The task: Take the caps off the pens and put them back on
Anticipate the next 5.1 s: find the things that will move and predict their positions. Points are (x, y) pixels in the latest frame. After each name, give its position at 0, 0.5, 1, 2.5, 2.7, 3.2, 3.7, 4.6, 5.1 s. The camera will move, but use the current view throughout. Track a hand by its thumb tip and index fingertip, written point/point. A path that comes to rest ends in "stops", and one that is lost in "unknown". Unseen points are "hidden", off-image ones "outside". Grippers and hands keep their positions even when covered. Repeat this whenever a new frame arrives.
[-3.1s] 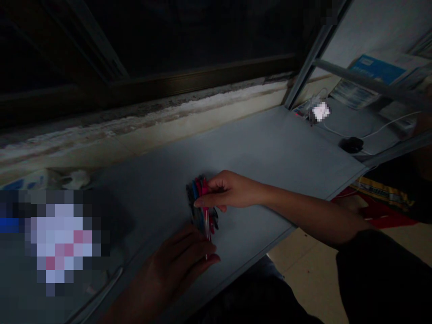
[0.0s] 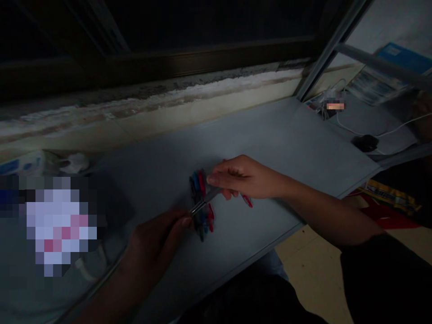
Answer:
black gel pen: (205, 201) (198, 193) (201, 180) (202, 190) (200, 192) (210, 207) (211, 219) (211, 215) (211, 212)
left hand: (190, 219)/(190, 231) (185, 212)/(187, 215) (186, 209)/(187, 211) (186, 207)/(187, 207) (187, 206)/(188, 207) (209, 242)/(216, 225) (221, 261)/(221, 252) (221, 252)/(219, 252) (221, 249)/(220, 247)
right hand: (206, 194)/(223, 194) (208, 185)/(206, 164) (214, 163)/(217, 148) (208, 176)/(223, 183) (207, 186)/(218, 184) (203, 176)/(225, 183) (199, 193)/(222, 190) (200, 197)/(219, 199) (199, 196)/(218, 199)

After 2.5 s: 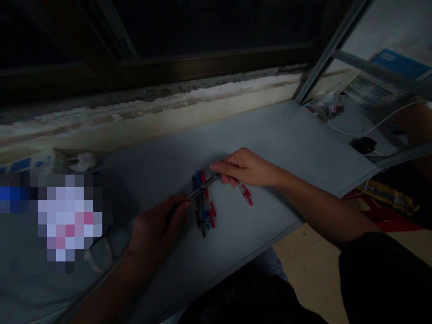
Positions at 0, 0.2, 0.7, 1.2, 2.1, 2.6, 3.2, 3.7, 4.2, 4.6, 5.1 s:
black gel pen: (205, 185) (203, 187) (213, 201) (214, 211) (213, 208) (213, 205) (232, 185) (238, 193) stops
red gel pen: (209, 201) (209, 201) (209, 201) (209, 201) (209, 201) (209, 201) (206, 197) (207, 188) (214, 191) (219, 201) (208, 189)
left hand: (189, 203)/(190, 204) (190, 201)/(191, 204) (211, 236)/(218, 220) (222, 253)/(222, 246) (223, 246)/(220, 246) (222, 243)/(221, 242) (214, 216)/(200, 213) (195, 209)/(191, 213) (194, 211)/(196, 208) (199, 220)/(199, 243) (190, 210)/(189, 219)
right hand: (210, 172)/(225, 180) (209, 182)/(219, 181) (206, 172)/(226, 180) (202, 189)/(224, 187) (202, 193)/(221, 196) (202, 191)/(220, 195) (215, 173)/(231, 176) (205, 202)/(227, 202) (203, 169)/(233, 192) (206, 199)/(238, 200) (214, 194)/(212, 176)

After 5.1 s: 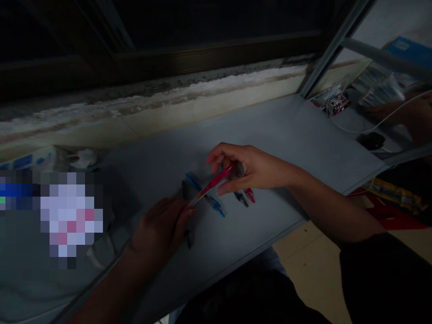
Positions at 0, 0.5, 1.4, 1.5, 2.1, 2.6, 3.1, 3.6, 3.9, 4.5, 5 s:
red gel pen: (209, 187) (210, 182) (209, 181) (208, 176) (209, 170) (204, 181) (204, 186) (209, 191) (218, 203) (220, 212) (220, 208)
left hand: (191, 208)/(191, 217) (200, 203)/(208, 200) (195, 200)/(197, 205) (194, 200)/(198, 202) (190, 203)/(196, 196) (191, 202)/(197, 194) (193, 202)/(198, 195) (195, 206)/(200, 199) (220, 238)/(226, 227) (229, 249)/(230, 235) (227, 244)/(231, 232)
right hand: (215, 193)/(213, 174) (218, 173)/(224, 175) (218, 177)/(218, 163) (220, 170)/(218, 156) (220, 154)/(221, 144) (213, 185)/(213, 170) (212, 177)/(217, 175) (208, 180)/(236, 187) (205, 173)/(227, 178) (201, 187)/(221, 191) (201, 186)/(221, 189)

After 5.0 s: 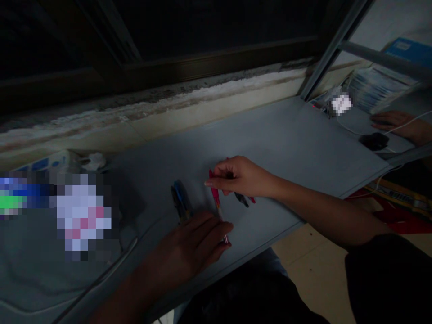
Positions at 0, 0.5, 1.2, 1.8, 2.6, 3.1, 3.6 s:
red gel pen: (219, 207) (216, 206) (217, 206) (217, 205) (218, 202) (231, 186) (232, 192)
blue gel pen: (183, 199) (183, 199) (183, 199) (183, 199) (183, 199) (185, 204) (191, 189)
left hand: (227, 242)/(231, 232) (222, 241)/(228, 234) (221, 241)/(228, 233) (219, 240)/(229, 234) (225, 241)/(233, 224) (199, 211)/(182, 224) (187, 204)/(182, 211)
right hand: (201, 187)/(221, 190) (202, 188)/(217, 192) (202, 189)/(219, 192) (201, 187)/(220, 190) (206, 186)/(220, 188) (214, 174)/(219, 170) (202, 202)/(224, 201)

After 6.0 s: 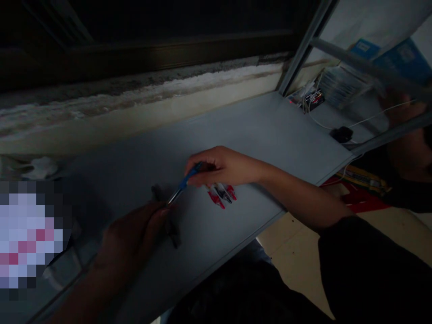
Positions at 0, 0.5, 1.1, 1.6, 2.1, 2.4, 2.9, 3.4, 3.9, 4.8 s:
blue gel pen: (178, 191) (179, 188) (176, 187) (177, 177) (174, 187) (175, 187) (177, 193) (189, 205) (190, 201) (191, 201)
left hand: (164, 209)/(170, 210) (169, 206)/(171, 202) (168, 206)/(169, 200) (165, 206)/(169, 201) (166, 207)/(167, 200) (165, 207)/(166, 199) (170, 212)/(172, 204) (194, 244)/(204, 241) (196, 244)/(207, 240) (195, 244)/(206, 238)
right hand: (182, 187)/(189, 184) (187, 180)/(185, 166) (187, 172)/(189, 163) (187, 153)/(192, 145) (180, 174)/(195, 176) (182, 173)/(196, 176) (182, 180)/(208, 185) (174, 185)/(203, 182) (174, 190)/(200, 185) (173, 187)/(200, 184)

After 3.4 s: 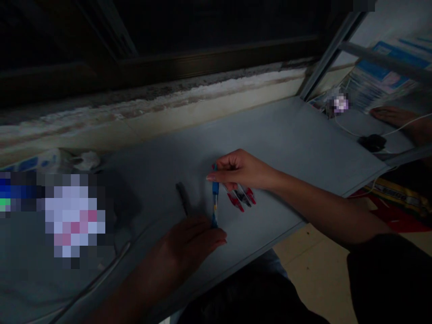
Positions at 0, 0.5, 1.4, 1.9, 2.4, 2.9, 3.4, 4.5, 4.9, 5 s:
blue gel pen: (215, 202) (216, 199) (216, 199) (216, 200) (224, 196) (223, 200) stops
black gel pen: (186, 203) (186, 203) (186, 203) (186, 203) (186, 203) (199, 198) (208, 202) (219, 213) (212, 206) (207, 204)
left hand: (218, 241)/(225, 239) (219, 241)/(229, 239) (217, 242)/(227, 237) (219, 243)/(229, 238) (210, 224)/(202, 219) (197, 212)/(189, 220) (201, 214)/(200, 209) (211, 227)/(204, 240) (205, 218)/(200, 228) (203, 215)/(197, 223)
right hand: (203, 182)/(226, 182) (202, 187)/(223, 184) (201, 185)/(223, 183) (202, 184)/(223, 184) (208, 176)/(228, 177) (204, 196)/(225, 197) (197, 192)/(227, 202) (204, 222)/(238, 211) (211, 205)/(232, 202) (212, 201)/(226, 198)

